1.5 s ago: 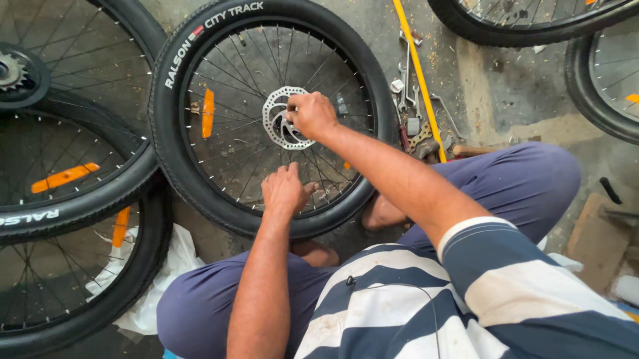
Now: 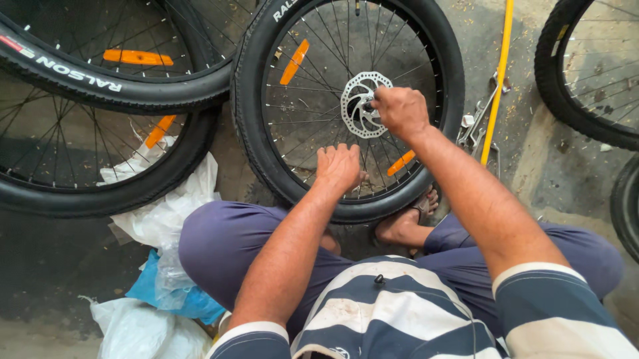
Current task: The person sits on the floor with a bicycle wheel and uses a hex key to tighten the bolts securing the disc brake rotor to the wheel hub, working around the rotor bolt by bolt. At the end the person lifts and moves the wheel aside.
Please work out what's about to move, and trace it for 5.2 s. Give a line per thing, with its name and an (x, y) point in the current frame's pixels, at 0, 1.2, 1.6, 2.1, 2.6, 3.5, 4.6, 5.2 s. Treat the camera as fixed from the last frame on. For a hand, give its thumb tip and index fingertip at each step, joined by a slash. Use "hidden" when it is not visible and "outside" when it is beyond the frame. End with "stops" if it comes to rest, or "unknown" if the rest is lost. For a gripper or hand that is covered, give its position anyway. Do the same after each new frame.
small metal hex key: (375, 98) (376, 100) (378, 100) (384, 91) (380, 99) (386, 91) (385, 104) (389, 96)
right hand: (372, 103)/(381, 97) (373, 101)/(380, 105) (379, 111)/(376, 104) (376, 88)/(385, 84) (380, 105)/(390, 101) (375, 87)/(387, 91) (380, 104)/(389, 104) (391, 96)/(395, 94)

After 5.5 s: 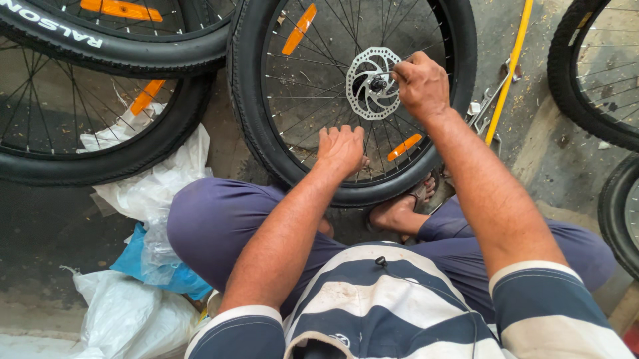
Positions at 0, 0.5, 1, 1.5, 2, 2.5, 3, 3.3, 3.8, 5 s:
right hand: (393, 74)/(396, 73) (390, 68)/(394, 62) (383, 61)/(394, 66) (392, 75)/(401, 75) (387, 72)/(390, 68) (382, 73)/(393, 74) (394, 79)/(401, 74) (390, 72)/(393, 67) (380, 72)/(388, 75) (392, 77)/(397, 75)

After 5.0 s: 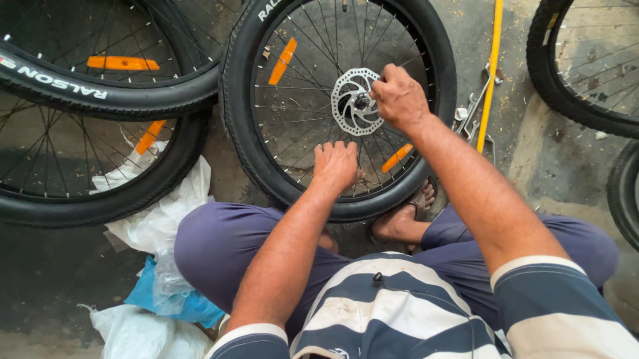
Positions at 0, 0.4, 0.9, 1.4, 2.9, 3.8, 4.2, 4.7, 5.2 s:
right hand: (374, 93)/(378, 90) (363, 92)/(368, 89) (374, 77)/(379, 76) (372, 82)/(373, 78) (361, 85)/(370, 83) (364, 94)/(376, 92) (378, 84)/(382, 83) (383, 92)/(388, 94) (372, 97)/(380, 98)

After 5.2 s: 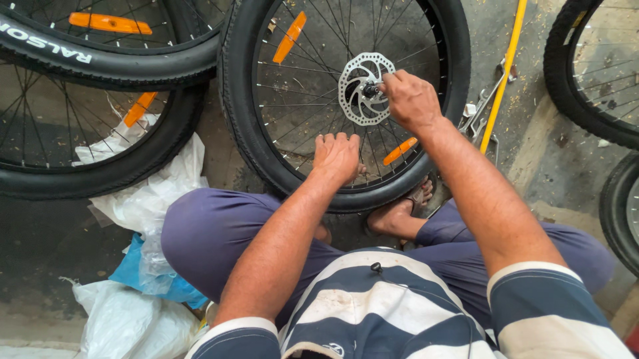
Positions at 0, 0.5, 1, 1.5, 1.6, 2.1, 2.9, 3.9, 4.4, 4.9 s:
small metal hex key: (381, 85) (386, 83) (380, 86) (383, 86) (382, 82) (395, 86) (391, 92) (385, 97) (393, 96) (384, 102)
left hand: (364, 170)/(351, 145) (363, 171)/(350, 146) (348, 163)/(335, 145) (353, 165)/(340, 146) (353, 166)/(340, 146) (361, 164)/(346, 142) stops
right hand: (380, 86)/(389, 87) (385, 81)/(390, 77) (380, 85)/(387, 82) (384, 81)/(392, 86) (383, 77)/(391, 85) (402, 79)/(401, 75) (399, 91)/(393, 84) (394, 105)/(389, 93) (404, 96)/(401, 92) (394, 104)/(388, 97)

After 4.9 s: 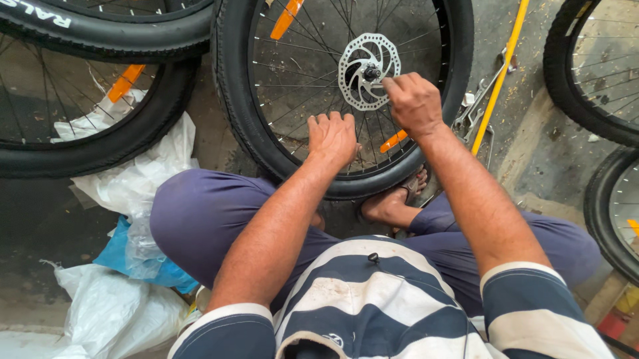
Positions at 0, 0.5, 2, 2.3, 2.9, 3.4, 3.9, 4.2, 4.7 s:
small metal hex key: (381, 85) (379, 85) (368, 84) (374, 83) (368, 82) (378, 70) (374, 73) (366, 74) (371, 72)
right hand: (392, 87)/(386, 80) (379, 82)/(384, 80) (374, 90)/(371, 79) (377, 84)/(379, 81) (373, 78)/(379, 84) (380, 67)/(380, 64) (375, 67)/(379, 73) (366, 75)/(373, 68) (370, 63)/(373, 61)

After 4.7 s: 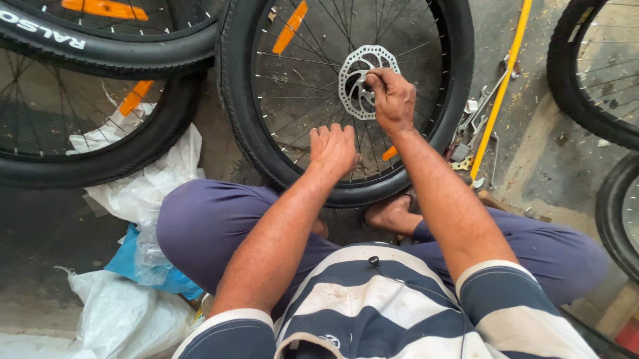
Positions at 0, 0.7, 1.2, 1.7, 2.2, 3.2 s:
bicycle wheel with silver disc brake rotor: (351, 82) (353, 80) (353, 82) (355, 80) (356, 82) (457, 161)
small metal hex key: (369, 82) (376, 77) (373, 81) (380, 78) (402, 152) (551, 247)
left hand: (360, 157)/(346, 136) (357, 155)/(344, 133) (360, 159)/(346, 136) (360, 158)/(345, 135) (351, 161)/(343, 130) (424, 227)/(435, 159)
right hand: (368, 73)/(371, 71) (372, 73)/(376, 71) (374, 74)/(370, 71) (377, 66)/(373, 76) (403, 157)/(402, 150) (557, 246)/(564, 249)

